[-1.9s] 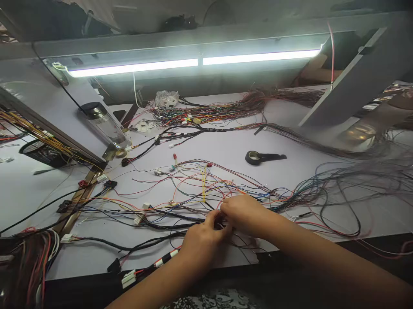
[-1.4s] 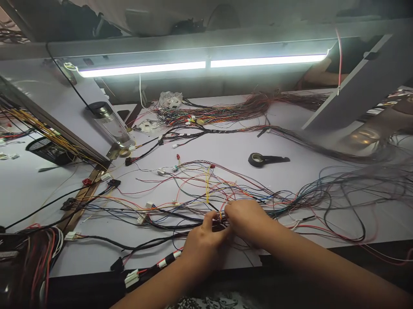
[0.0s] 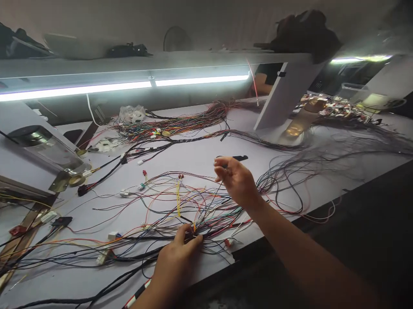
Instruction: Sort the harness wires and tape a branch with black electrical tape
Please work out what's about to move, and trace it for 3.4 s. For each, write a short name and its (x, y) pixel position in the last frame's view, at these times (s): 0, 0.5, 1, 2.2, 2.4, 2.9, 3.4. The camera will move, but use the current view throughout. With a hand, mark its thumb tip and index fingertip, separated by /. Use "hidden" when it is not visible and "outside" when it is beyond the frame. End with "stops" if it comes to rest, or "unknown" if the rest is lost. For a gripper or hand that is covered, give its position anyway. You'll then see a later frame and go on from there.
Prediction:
left hand: (192, 248)/(201, 239) (186, 246)/(195, 239) (175, 250)/(186, 244) (192, 235)/(190, 232) (189, 241)/(192, 235) (183, 238)/(189, 231) (188, 234)/(193, 234)
right hand: (212, 178)/(207, 171) (227, 202)/(212, 182) unknown

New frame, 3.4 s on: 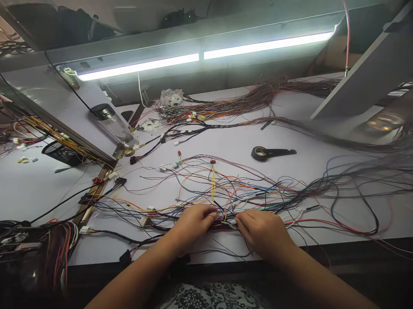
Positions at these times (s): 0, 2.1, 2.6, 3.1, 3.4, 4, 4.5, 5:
multicolored wire harness: (226, 217) (224, 214) (224, 214) (210, 212) (216, 213) (222, 215) (221, 215) (221, 210)
right hand: (240, 218)/(244, 226) (258, 218)/(252, 206) (258, 220)/(252, 206) (218, 225)/(208, 218) (221, 227)/(217, 220) (239, 219)/(233, 211) (238, 220)/(235, 221) (235, 218)/(232, 217)

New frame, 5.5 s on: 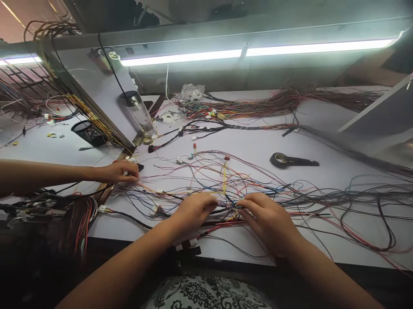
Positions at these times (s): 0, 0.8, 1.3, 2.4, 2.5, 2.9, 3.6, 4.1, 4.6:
multicolored wire harness: (232, 209) (224, 210) (234, 211) (224, 209) (225, 209) (232, 211) (228, 210) (238, 211) (247, 212)
left hand: (215, 206)/(218, 208) (198, 222)/(200, 213) (170, 197)/(178, 189) (190, 206)/(196, 205) (192, 209)/(197, 202) (213, 215)/(210, 213) (196, 207)/(196, 202) (172, 178)/(170, 170) (247, 208)/(251, 207)
right hand: (243, 212)/(238, 206) (232, 213)/(226, 210) (237, 239)/(235, 238) (227, 207)/(224, 210) (229, 203)/(227, 206) (257, 171)/(255, 172) (224, 218)/(220, 223) (237, 184)/(235, 191) (245, 185)/(240, 183)

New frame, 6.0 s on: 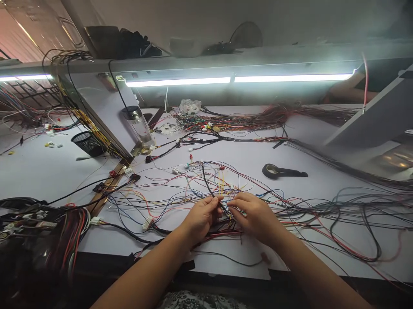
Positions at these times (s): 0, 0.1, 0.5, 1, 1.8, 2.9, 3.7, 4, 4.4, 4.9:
flat black cutter tool: (290, 173) (290, 173) (290, 173) (283, 169) (218, 208) (226, 213) (262, 177) stops
left hand: (220, 199)/(225, 198) (220, 199)/(224, 198) (220, 198)/(223, 202) (208, 195)/(208, 195) (203, 201)/(205, 199) (203, 203)/(206, 201) (214, 191)/(213, 197) (231, 213)/(234, 205) (229, 212)/(232, 214) (231, 211)/(225, 211)
right hand: (233, 209)/(228, 207) (230, 209)/(227, 210) (232, 200)/(231, 201) (288, 173)/(283, 170) (227, 212)/(231, 217) (245, 224)/(236, 226) (229, 214)/(228, 211) (233, 210)/(230, 202) (243, 205)/(251, 200) (241, 202)/(238, 198)

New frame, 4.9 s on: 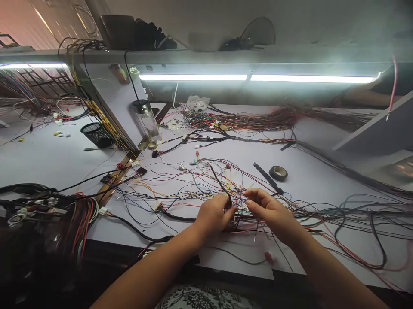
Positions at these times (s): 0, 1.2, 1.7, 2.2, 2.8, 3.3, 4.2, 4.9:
multicolored wire harness: (239, 219) (236, 220) (236, 223) (234, 214) (230, 219) (237, 219) (238, 217) (236, 221)
left hand: (238, 210)/(231, 209) (217, 203)/(231, 189) (232, 204)/(225, 211) (255, 287)/(239, 285) (209, 293)/(199, 299) unknown
right hand: (248, 201)/(245, 197) (220, 192)/(216, 197) (225, 189)/(216, 193) (226, 183)/(219, 188) (214, 210)/(207, 203) (216, 229)/(204, 221) (240, 194)/(240, 183) (253, 231)/(247, 226)

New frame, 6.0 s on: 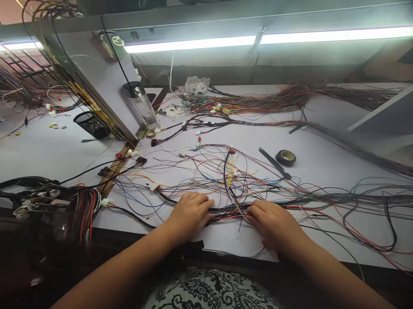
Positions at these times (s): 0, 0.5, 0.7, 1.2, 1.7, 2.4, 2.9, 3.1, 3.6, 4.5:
left hand: (211, 214)/(213, 205) (212, 215)/(215, 212) (212, 223)/(215, 212) (206, 218)/(215, 214) (214, 221)/(227, 213) (213, 221)/(227, 216) (214, 219)/(219, 207) (199, 210)/(201, 191) (186, 198)/(183, 183) (204, 199)/(207, 198)
right hand: (250, 215)/(252, 218) (260, 226)/(250, 215) (270, 234)/(248, 215) (274, 233)/(257, 226) (254, 215)/(245, 210) (227, 180)/(234, 186) (214, 207)/(211, 209) (213, 220)/(202, 210) (244, 215)/(241, 214) (244, 199)/(238, 194)

